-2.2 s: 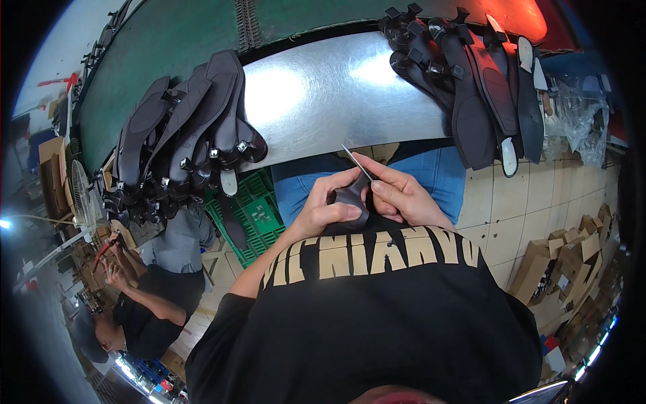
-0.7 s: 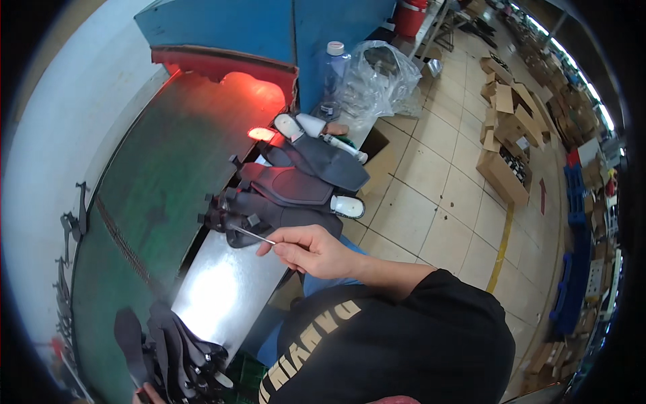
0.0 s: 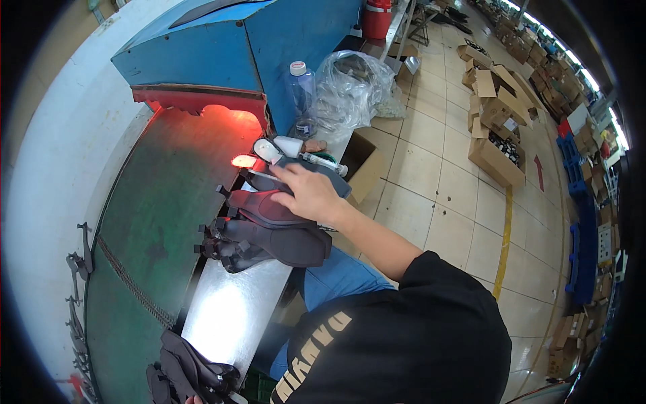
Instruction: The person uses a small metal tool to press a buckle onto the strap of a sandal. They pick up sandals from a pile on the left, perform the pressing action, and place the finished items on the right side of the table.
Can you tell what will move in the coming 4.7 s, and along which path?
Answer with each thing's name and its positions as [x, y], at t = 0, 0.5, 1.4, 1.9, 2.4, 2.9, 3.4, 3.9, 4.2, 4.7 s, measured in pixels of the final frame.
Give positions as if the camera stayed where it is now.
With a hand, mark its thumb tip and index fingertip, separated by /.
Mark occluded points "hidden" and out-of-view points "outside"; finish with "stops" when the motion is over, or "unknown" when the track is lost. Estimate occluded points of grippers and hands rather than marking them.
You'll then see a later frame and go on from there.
thin metal hand tool: [268, 177] [253, 202] [288, 156] [287, 155] [272, 142] [262, 204] [254, 277] [252, 343] [283, 340] [294, 305]
dark heeled sandal sole: [315, 170] [315, 170] [315, 170] [289, 167] [282, 154] [321, 233] [297, 330] [260, 344] [287, 352] [306, 350]
left hand: [195, 397]/[186, 396] [182, 395]/[161, 388] [263, 316]/[258, 311] [256, 312]/[255, 309] [254, 308]/[252, 306] [251, 306]/[250, 304] [215, 306]/[189, 288] [223, 319]/[214, 301] [265, 332]/[261, 316] [269, 325]/[302, 319]
right hand: [277, 196]/[275, 170] [268, 218]/[266, 198] [290, 188]/[295, 151] [285, 183]/[303, 152] [283, 164]/[293, 139] [303, 192]/[282, 210] [273, 308]/[261, 326] [271, 346]/[278, 338] [304, 342]/[305, 336] [309, 310]/[287, 301]

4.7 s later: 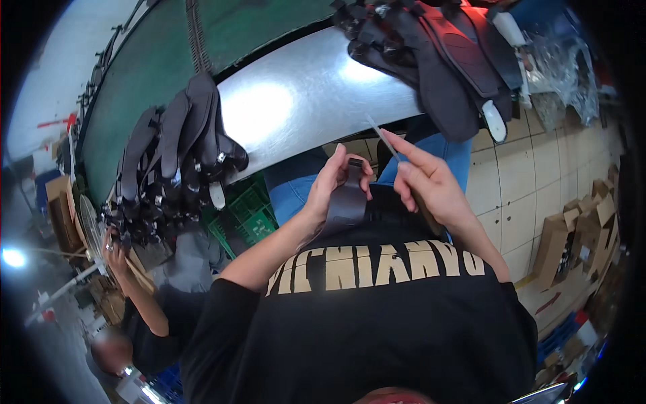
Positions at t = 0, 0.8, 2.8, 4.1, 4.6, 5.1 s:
thin metal hand tool: [391, 148] [347, 172] [333, 165] [347, 173] [348, 177] [349, 182]
dark heeled sandal sole: [348, 204] [344, 201] [306, 189] [345, 209] [340, 210] [341, 214]
left hand: [334, 143]/[370, 169] [297, 138]/[362, 168] [280, 131]/[328, 153] [311, 161]/[363, 172] [298, 153]/[359, 182] [314, 161]/[362, 186]
right hand: [401, 169]/[385, 137] [364, 187]/[352, 153] [350, 179]/[328, 153] [363, 190]/[348, 166] [366, 194]/[348, 166] [365, 196]/[347, 172]

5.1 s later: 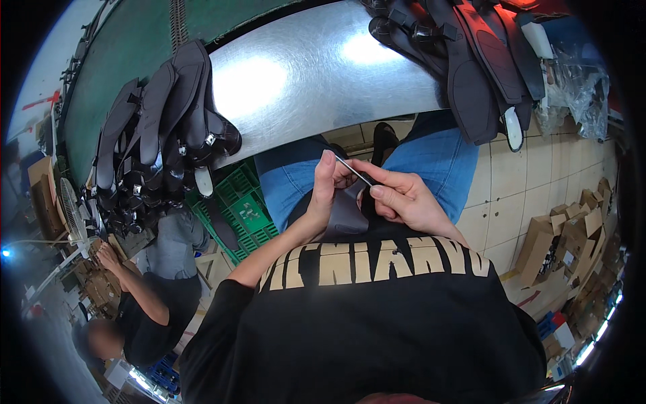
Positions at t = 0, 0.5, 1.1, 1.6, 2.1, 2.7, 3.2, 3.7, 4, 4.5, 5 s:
thin metal hand tool: [356, 174] [355, 171] [359, 165] [356, 168] [352, 172] [358, 166] [512, 110] [498, 39] [484, 37] [499, 34] [467, 88]
dark heeled sandal sole: [346, 210] [347, 207] [351, 206] [349, 210] [344, 204] [348, 204] [146, 155] [121, 132] stops
dark heeled sandal sole: [492, 56] [492, 56] [492, 56] [492, 56] [492, 56] [492, 56] [492, 56] [492, 56] [492, 56] [493, 42] [390, 102]
left hand: [320, 147]/[369, 178] [313, 142]/[365, 170] [312, 146]/[368, 167] [314, 154]/[361, 169] [306, 138]/[361, 168] [335, 145]/[366, 171] [87, 208]/[77, 198] [124, 178]/[118, 183] [109, 193]/[95, 187] [327, 112]/[319, 91] [357, 19]/outside
right hand: [373, 192]/[355, 162] [370, 190]/[353, 158] [376, 186]/[356, 154] [374, 186]/[354, 157] [371, 192]/[354, 154] [376, 181]/[356, 154] [505, 123]/[477, 113] [491, 60]/[510, 39] [479, 60]/[491, 27] [499, 51]/[513, 25] [420, 131]/[420, 114]

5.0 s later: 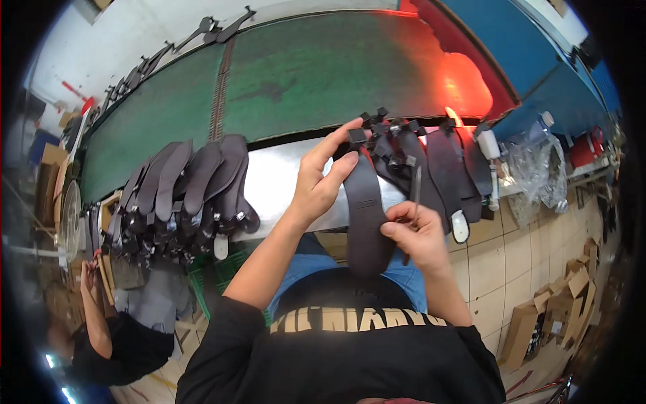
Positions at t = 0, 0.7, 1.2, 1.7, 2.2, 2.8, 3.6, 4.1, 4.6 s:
thin metal hand tool: [417, 197] [337, 237] [337, 234] [350, 238] [348, 223] [342, 225] [406, 174] [450, 159] [491, 180]
dark heeled sandal sole: [364, 207] [311, 271] [320, 277] [320, 277] [318, 270] [315, 273] [265, 247] [163, 180] hidden
dark heeled sandal sole: [449, 174] [449, 174] [449, 174] [449, 174] [449, 174] [449, 174] [449, 174] [449, 174] [480, 179]
left hand: [352, 157]/[355, 123] [304, 207]/[342, 226] [311, 218]/[344, 237] [325, 225]/[347, 244] [332, 225]/[336, 206] [328, 229]/[337, 218] [244, 212]/[242, 186] [153, 214]/[143, 204] [246, 239]/[245, 208]
right hand: [385, 227]/[386, 217] [355, 252]/[347, 216] [347, 247]/[338, 221] [357, 245]/[341, 224] [350, 237]/[341, 218] [341, 243]/[335, 220] [411, 199]/[403, 190] [438, 186]/[464, 156] [478, 200]/[482, 205]

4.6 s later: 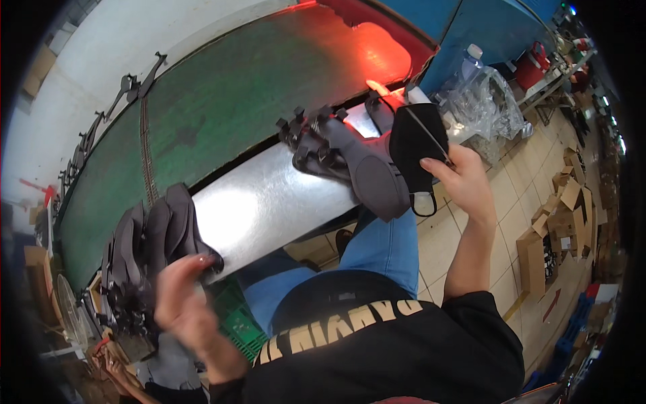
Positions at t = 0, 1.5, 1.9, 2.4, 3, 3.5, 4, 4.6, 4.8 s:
thin metal hand tool: [431, 137] [312, 253] [277, 235] [283, 222] [272, 205] [371, 139] [387, 116] [303, 226] [303, 252]
dark heeled sandal sole: [417, 141] [281, 268] [315, 289] [300, 310] [322, 276] [146, 203] [178, 235] stops
dark heeled sandal sole: [367, 172] [367, 172] [367, 172] [367, 172] [367, 172] [367, 172] [368, 150] [272, 260] [281, 277]
left hand: [201, 287]/[190, 259] [211, 211]/[273, 209] [220, 226]/[281, 217] [224, 230]/[284, 221] [255, 220]/[282, 217] [129, 262]/[113, 258] [180, 261]/[159, 244] [247, 217]/[260, 194] [259, 235]/[275, 226]
right hand: [424, 163]/[431, 166] [332, 245]/[313, 238] [298, 243]/[278, 213] [298, 237]/[279, 223] [277, 221]/[271, 219] [362, 159]/[372, 137] [379, 144]/[382, 136] [286, 267]/[291, 256] [295, 281]/[302, 268]

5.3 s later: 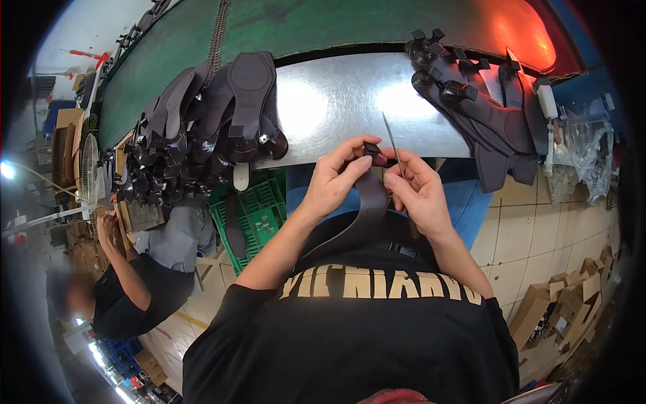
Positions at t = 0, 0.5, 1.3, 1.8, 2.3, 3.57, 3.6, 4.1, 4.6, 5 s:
thin metal hand tool: [395, 149] [372, 162] [369, 162] [361, 164] [366, 162] [364, 157] [364, 157] [362, 161] [364, 159] [358, 164]
dark heeled sandal sole: [363, 210] [343, 209] [342, 208] [336, 209] [339, 210] [338, 208] [338, 208] [335, 209] stops
left hand: [366, 161]/[375, 137] [344, 151]/[353, 129] [340, 153]/[345, 127] [333, 152]/[341, 139] [339, 156]/[348, 134] [339, 151]/[346, 134] [338, 151]/[346, 135] [338, 154]/[349, 142] [341, 155]/[350, 142] [338, 156]/[346, 148]
right hand: [388, 173]/[382, 154] [358, 186]/[359, 170] [355, 190]/[358, 174] [350, 198]/[356, 178] [352, 193]/[359, 176] [351, 191]/[358, 177] [351, 192]/[358, 177] [348, 195]/[358, 178] [350, 193]/[358, 177] [346, 199]/[357, 179]

